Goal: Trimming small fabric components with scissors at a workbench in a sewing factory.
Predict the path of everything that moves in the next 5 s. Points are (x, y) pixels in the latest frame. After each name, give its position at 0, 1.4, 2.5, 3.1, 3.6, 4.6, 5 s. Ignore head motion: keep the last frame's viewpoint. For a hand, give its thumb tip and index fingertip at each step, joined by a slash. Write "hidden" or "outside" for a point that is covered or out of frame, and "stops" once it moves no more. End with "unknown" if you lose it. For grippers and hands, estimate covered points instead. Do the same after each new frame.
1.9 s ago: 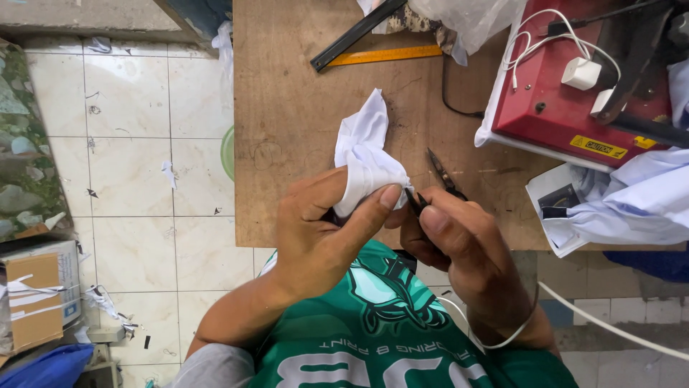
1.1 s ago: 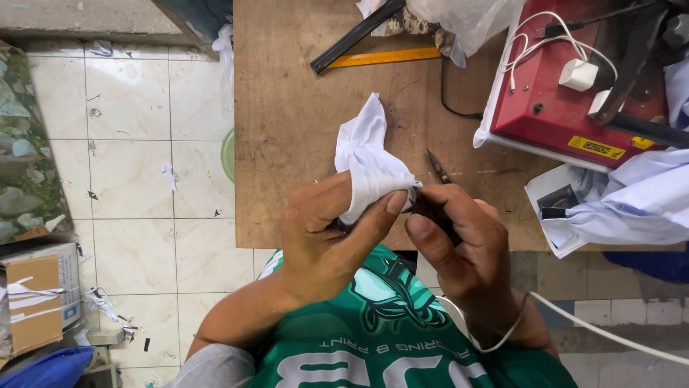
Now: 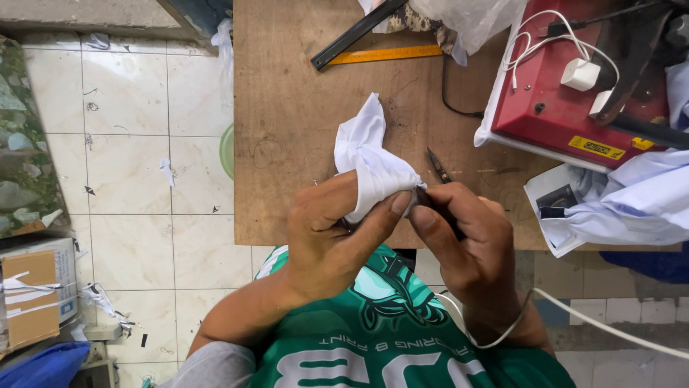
black thread snips: (436, 209) (448, 201) (416, 209) (419, 201) (424, 202) (464, 208) (438, 208)
left hand: (405, 198)/(407, 199) (389, 199)/(368, 219) (390, 199)/(390, 202) (395, 200)/(397, 198) (391, 197)/(394, 196) (386, 201)/(387, 206) (390, 195)/(384, 208)
right hand: (420, 214)/(411, 215) (409, 190)/(411, 190) (420, 221)/(400, 205) (422, 213)/(407, 207) (414, 209)/(411, 205) (422, 204)/(416, 181) (408, 196)/(417, 187)

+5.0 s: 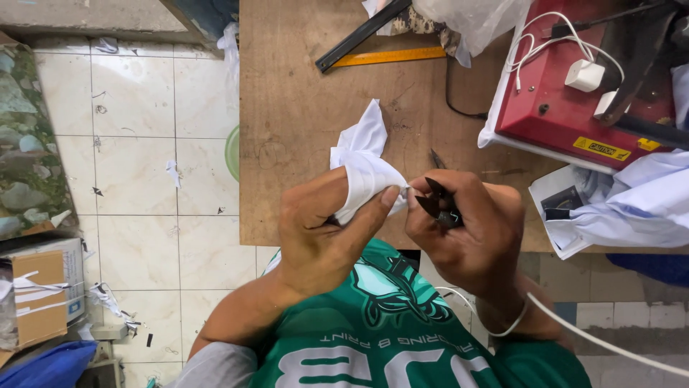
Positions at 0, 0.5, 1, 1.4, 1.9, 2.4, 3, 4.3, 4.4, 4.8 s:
black thread snips: (441, 206) (449, 207) (422, 215) (417, 208) (416, 201) (419, 195) (430, 199) (439, 199) (439, 200) (447, 211)
left hand: (394, 193)/(388, 206) (388, 195)/(367, 217) (386, 193)/(376, 209) (387, 195)/(383, 203) (389, 195)/(393, 182) (392, 199)/(396, 193) (386, 195)/(395, 189) (386, 202)/(354, 223) (392, 210)/(361, 224) (384, 202)/(355, 224)
right hand: (412, 194)/(420, 185) (407, 196)/(415, 191) (416, 226)/(405, 208) (416, 221)/(406, 201) (419, 217)/(407, 193) (431, 209)/(410, 204) (420, 204)/(416, 209) (410, 201)/(410, 202) (410, 202)/(409, 201) (411, 201)/(406, 196)

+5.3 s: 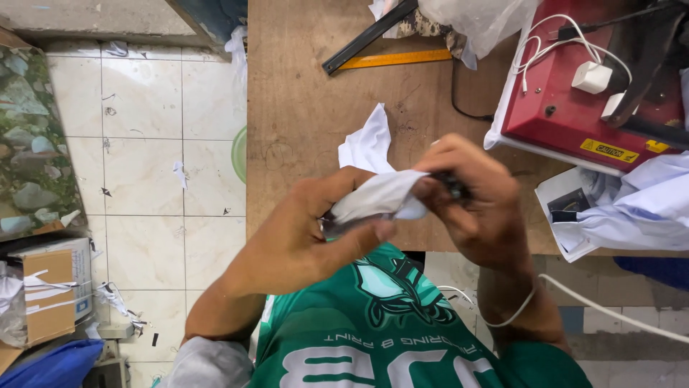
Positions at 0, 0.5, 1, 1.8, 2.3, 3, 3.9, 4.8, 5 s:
white fabric piece: (375, 186) (369, 204) (385, 230) (373, 205) (372, 169) (372, 166) (362, 171) (382, 176) (386, 177)
black thread snips: (452, 185) (473, 230) (464, 230) (450, 230) (466, 146) (441, 148) (434, 160) (459, 159) (460, 155)
left hand: (385, 222)/(388, 210) (387, 221)/(385, 180) (390, 233)/(408, 202) (395, 209)/(400, 196) (382, 156)/(393, 143) (385, 156)/(394, 145) (370, 163)/(374, 137) (400, 193)/(404, 182) (397, 202)/(400, 193)
right hand: (416, 190)/(410, 185) (428, 233)/(430, 200) (439, 207)/(432, 219) (420, 218)/(414, 200) (433, 139)/(426, 145) (414, 140)/(414, 144) (400, 154)/(396, 155) (417, 169)/(428, 167) (410, 163)/(422, 157)

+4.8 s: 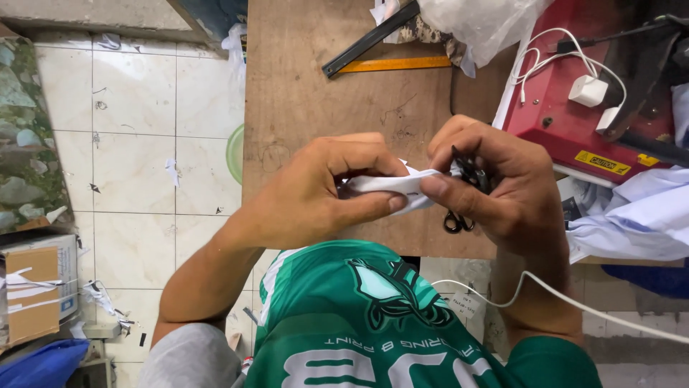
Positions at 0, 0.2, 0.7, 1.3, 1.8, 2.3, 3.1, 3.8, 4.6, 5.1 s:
white fabric piece: (390, 186) (394, 188) (381, 182) (383, 186) (383, 183) (382, 183) (377, 189) (376, 179) (385, 179) (390, 179)
black thread snips: (468, 172) (469, 169) (459, 212) (434, 215) (446, 213) (433, 211) (431, 213) (463, 208) (500, 162) (471, 175)
left hand: (408, 205)/(412, 194) (405, 215)/(407, 205) (397, 196)/(397, 188) (405, 206)/(403, 196) (402, 197)/(401, 192) (406, 201)/(403, 194) (398, 194)/(402, 190) (398, 189)/(396, 183) (396, 186)/(394, 188) (401, 188)/(401, 188)
right hand: (425, 181)/(435, 179) (419, 175)/(430, 169) (439, 211)/(404, 215) (418, 224)/(423, 266) (429, 218)/(407, 230) (416, 214)/(427, 263) (415, 217)/(425, 258) (419, 196)/(418, 189) (468, 154)/(465, 161) (436, 174)/(441, 178)

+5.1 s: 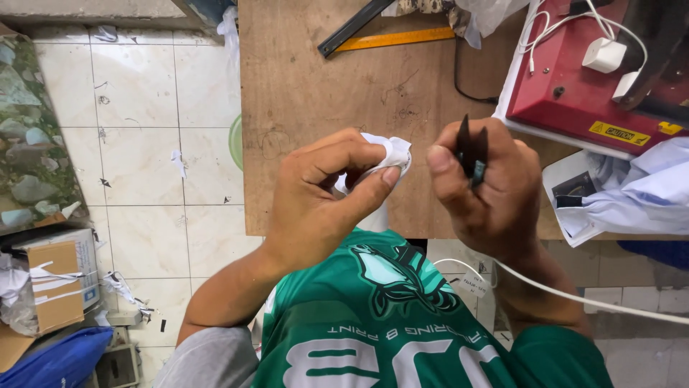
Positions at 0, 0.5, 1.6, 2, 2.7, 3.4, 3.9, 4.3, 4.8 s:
white fabric piece: (383, 162) (384, 161) (379, 157) (370, 172) (375, 158) (369, 159) (379, 155) stops
black thread snips: (472, 153) (453, 157) (440, 165) (454, 124) (455, 174) (440, 156) (426, 180) (424, 177) (455, 180)
left hand: (396, 171)/(396, 171) (397, 170)/(401, 164) (383, 168)/(387, 160) (377, 174)/(371, 178) (380, 171)/(386, 166) (373, 161)/(383, 161) (381, 171)/(394, 165) (384, 173)/(393, 162) (382, 173)/(390, 171)
right hand: (434, 154)/(440, 158) (424, 151)/(432, 155) (406, 159)/(414, 160) (437, 86)/(447, 90) (401, 170)/(405, 162) (432, 157)/(417, 159) (413, 185)/(407, 214) (412, 182)/(417, 223) (451, 176)/(423, 178)

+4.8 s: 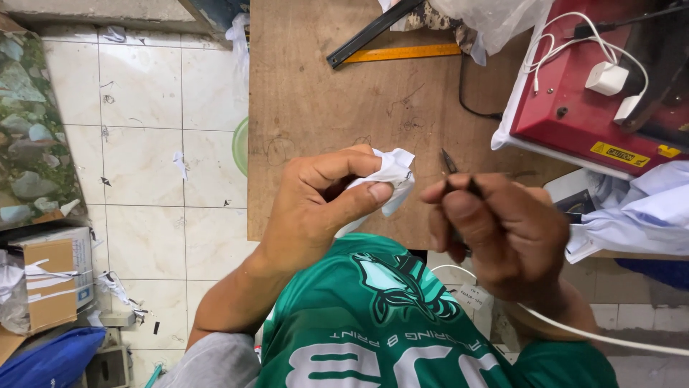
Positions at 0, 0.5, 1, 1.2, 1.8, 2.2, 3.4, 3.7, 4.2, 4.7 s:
black thread snips: (461, 199) (436, 202) (433, 202) (435, 203) (436, 201) (434, 200) (440, 199) (436, 202) (438, 201) (454, 205)
left hand: (390, 190)/(397, 188) (396, 194)/(401, 191) (400, 199)/(395, 194) (400, 199)/(395, 194) (403, 197)/(403, 190) (401, 195)/(397, 191) (407, 198)/(395, 198) (408, 197)/(397, 196) (404, 196)/(397, 195) (395, 211)/(404, 181)
right hand: (458, 196)/(429, 195) (425, 203)/(420, 237) (421, 208)/(419, 242) (423, 208)/(411, 225) (425, 206)/(416, 229) (424, 207)/(412, 219) (428, 200)/(424, 240) (424, 207)/(423, 245) (428, 203)/(416, 221) (405, 209)/(419, 184)

